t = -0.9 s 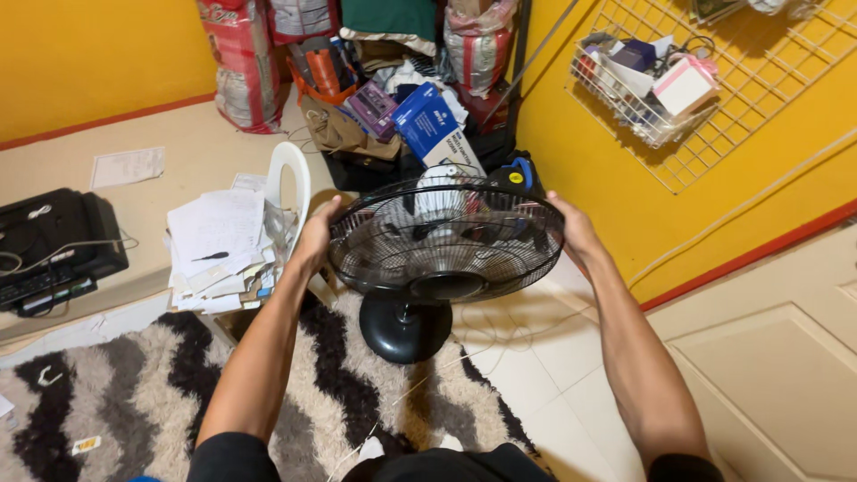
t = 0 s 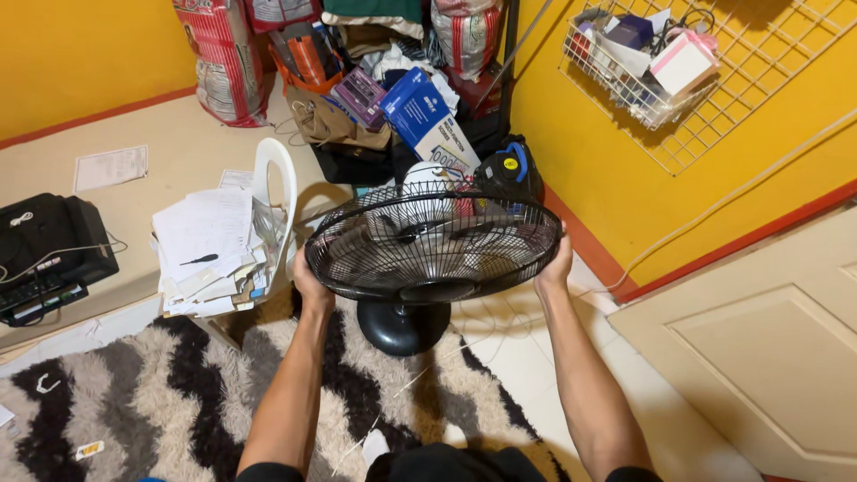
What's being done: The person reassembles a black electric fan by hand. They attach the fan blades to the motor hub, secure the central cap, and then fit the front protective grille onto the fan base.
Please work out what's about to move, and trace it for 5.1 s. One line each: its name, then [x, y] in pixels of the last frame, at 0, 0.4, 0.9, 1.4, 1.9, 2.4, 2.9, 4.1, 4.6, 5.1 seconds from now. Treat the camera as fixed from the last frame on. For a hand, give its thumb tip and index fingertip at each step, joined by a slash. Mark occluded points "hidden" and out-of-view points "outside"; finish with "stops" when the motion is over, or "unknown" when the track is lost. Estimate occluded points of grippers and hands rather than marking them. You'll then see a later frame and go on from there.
black electric pedestal fan: [430, 258] [430, 258] [427, 257] [428, 259] [427, 260] [430, 274] stops
left hand: [305, 244]/[324, 235] [308, 242]/[323, 237] [293, 226]/[317, 224] [293, 226]/[317, 227] [292, 238]/[318, 227] [312, 266]/[299, 249] [352, 333]/[342, 312] [376, 328]/[380, 315] stops
right hand: [566, 227]/[544, 219] [563, 229]/[535, 222] [570, 230]/[542, 222] [571, 235]/[543, 229] [566, 237]/[542, 226] [568, 246]/[558, 227] [512, 323]/[520, 306] [509, 313]/[502, 301] stops

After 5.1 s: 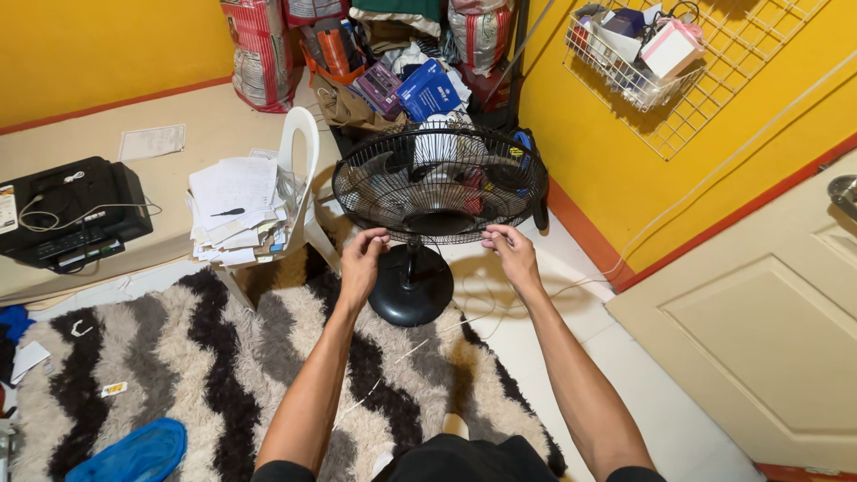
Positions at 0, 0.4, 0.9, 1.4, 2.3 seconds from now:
left hand: [379, 238]/[385, 232] [379, 238]/[385, 231] [375, 232]/[378, 221] [400, 236]/[377, 197] [419, 246]/[384, 198]
right hand: [496, 233]/[487, 227] [494, 231]/[487, 226] [493, 232]/[488, 226] [480, 240]/[491, 208] [473, 251]/[499, 206]

